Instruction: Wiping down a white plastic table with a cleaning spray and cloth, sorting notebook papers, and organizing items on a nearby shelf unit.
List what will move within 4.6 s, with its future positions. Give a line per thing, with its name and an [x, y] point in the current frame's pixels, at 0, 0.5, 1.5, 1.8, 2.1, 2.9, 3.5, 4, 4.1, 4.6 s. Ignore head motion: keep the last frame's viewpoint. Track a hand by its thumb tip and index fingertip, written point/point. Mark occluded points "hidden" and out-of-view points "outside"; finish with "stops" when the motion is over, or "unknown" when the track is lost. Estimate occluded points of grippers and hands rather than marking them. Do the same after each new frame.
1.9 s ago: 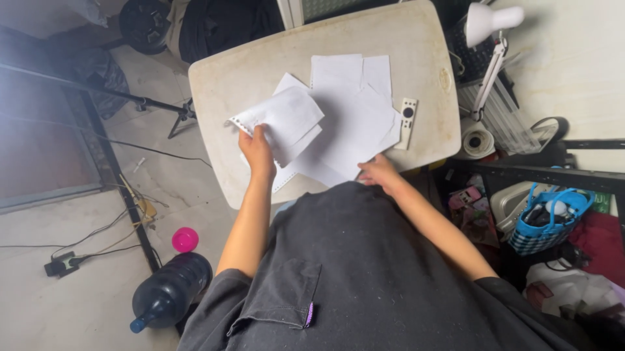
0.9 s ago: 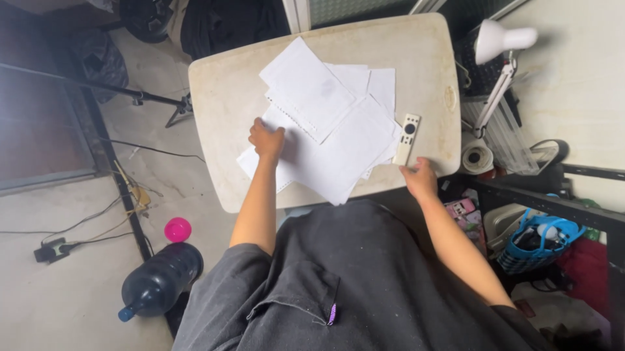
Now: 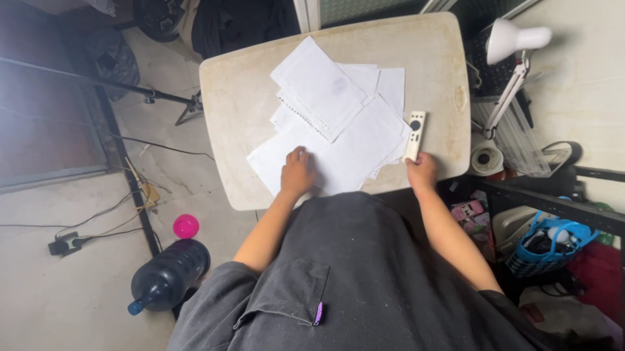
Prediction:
white remote control: [415, 136] [361, 125] [402, 118] stops
left hand: [312, 172]/[309, 155] [314, 177]/[301, 155] [361, 211]/[364, 193] [379, 232]/[386, 220] [408, 249]/[420, 240] outside outside outside outside [591, 335]/[598, 328]
right hand: [407, 159]/[416, 154] [365, 144]/[367, 141] [418, 201]/[421, 187] [442, 238]/[451, 222] [470, 279]/[478, 262] outside outside outside outside [596, 350]/[601, 337]

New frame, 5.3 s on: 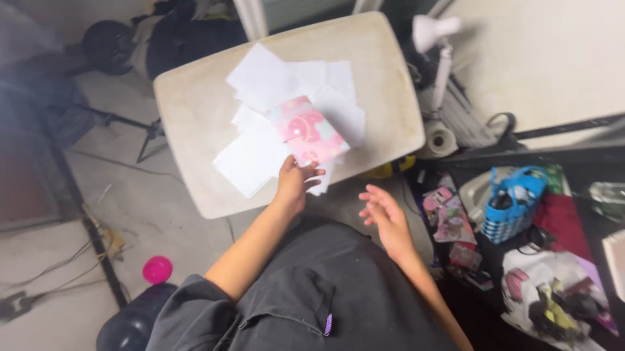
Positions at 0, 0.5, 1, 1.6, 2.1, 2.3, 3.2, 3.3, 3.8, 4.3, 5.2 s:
pink patterned planner: [308, 132] [211, 126] [214, 101] stops
peach and white spiral notebook: [616, 261] [616, 261] [616, 261] [616, 261] [616, 261] [616, 261] outside outside [543, 221] [381, 169] [335, 82]
left hand: [311, 166]/[307, 157] [222, 158]/[221, 151] [275, 136]/[282, 130] [457, 163]/[467, 163] [597, 199]/[608, 192] [624, 199]/outside [612, 164]/[602, 141] [594, 168]/[585, 154] [504, 195]/[505, 200] [358, 190]/[363, 181] [319, 118]/[311, 94]
right hand: [371, 205]/[368, 188] [275, 171]/[268, 154] [308, 165]/[304, 153] [477, 213]/[478, 202] [611, 241]/[607, 233] outside [603, 212]/[621, 208] [612, 231]/[615, 225] [554, 257]/[535, 265] [412, 195]/[410, 200] [349, 112]/[350, 116]

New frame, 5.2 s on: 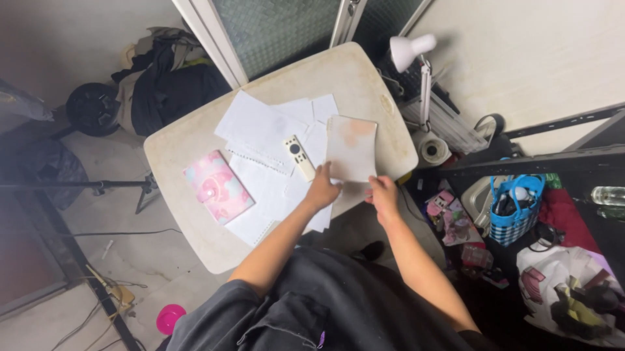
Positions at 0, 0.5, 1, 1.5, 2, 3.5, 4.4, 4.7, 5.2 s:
peach and white spiral notebook: [352, 149] [344, 126] stops
small bottle with cream cap: outside outside outside outside outside [265, 187] [199, 157] [225, 137] [225, 137]
left hand: [340, 185]/[327, 160] [374, 182]/[373, 171] [505, 194]/[511, 179] [614, 180]/outside outside [279, 183]/[269, 171] [209, 162]/[195, 150] [248, 159]/[239, 147] [425, 149]/[431, 140]
right hand: [371, 175]/[371, 177] [385, 191]/[383, 184] [514, 195]/[516, 190] outside outside [332, 207]/[324, 189] [297, 195]/[290, 181] [318, 188]/[315, 175] [472, 182]/[471, 176]

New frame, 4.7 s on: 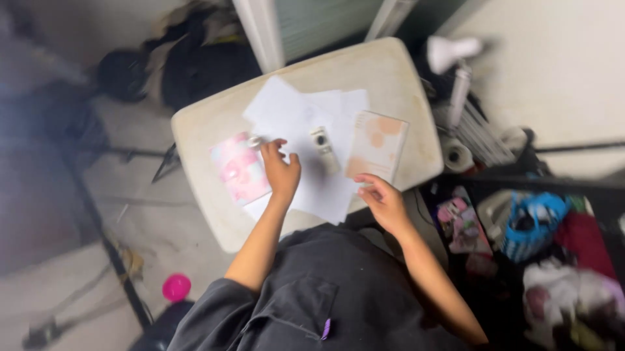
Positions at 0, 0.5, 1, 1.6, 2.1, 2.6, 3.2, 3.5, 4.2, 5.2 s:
clear glass bottle with black cap: outside outside outside outside outside outside [404, 211] [361, 210] [279, 185] [257, 150]
small green bottle: outside outside outside outside outside outside [483, 215] [412, 207] [323, 176] [266, 138]
left hand: [292, 156]/[285, 143] [473, 166]/[480, 158] [607, 191]/outside outside outside outside [413, 216]/[411, 198] [366, 218]/[337, 183] [284, 194]/[274, 179] [245, 165]/[234, 158]
right hand: [359, 192]/[357, 178] [515, 203]/[515, 197] outside outside outside outside [482, 219]/[503, 200] [415, 211]/[423, 197] [326, 177]/[329, 167] [266, 139]/[264, 133]

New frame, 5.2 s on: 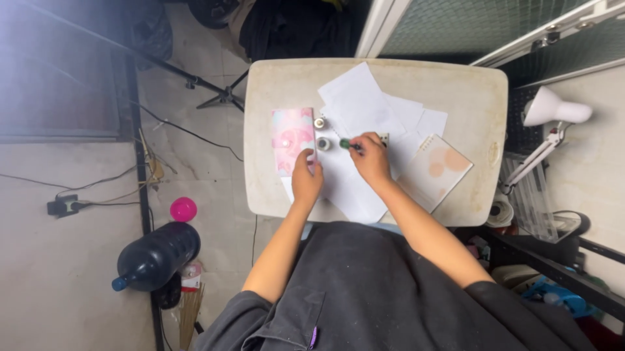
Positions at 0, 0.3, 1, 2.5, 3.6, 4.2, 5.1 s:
small green bottle: [349, 144] [335, 133] [344, 135] stops
left hand: [318, 163]/[310, 151] [310, 170]/[313, 161] [327, 199]/[332, 193] [379, 320]/[387, 314] outside outside outside
right hand: [351, 149]/[352, 143] [336, 136]/[336, 130] [363, 182]/[362, 165] [419, 338]/[421, 314] outside outside outside

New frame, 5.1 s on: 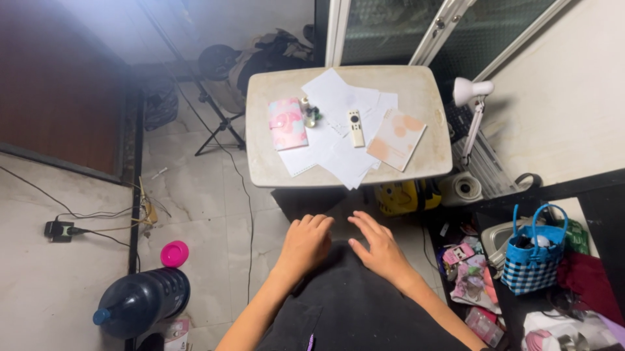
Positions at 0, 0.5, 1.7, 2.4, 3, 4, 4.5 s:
left hand: [325, 235]/[330, 221] [330, 235]/[334, 219] [340, 236]/[344, 221] [350, 232]/[354, 219] [375, 226]/[381, 215] [388, 166]/[386, 153] [387, 155]/[379, 146]
right hand: [351, 243]/[350, 219] [357, 243]/[357, 219] [373, 239]/[377, 217] [382, 237]/[385, 216] [402, 236]/[407, 217] [405, 178]/[415, 171] [406, 166]/[416, 168]

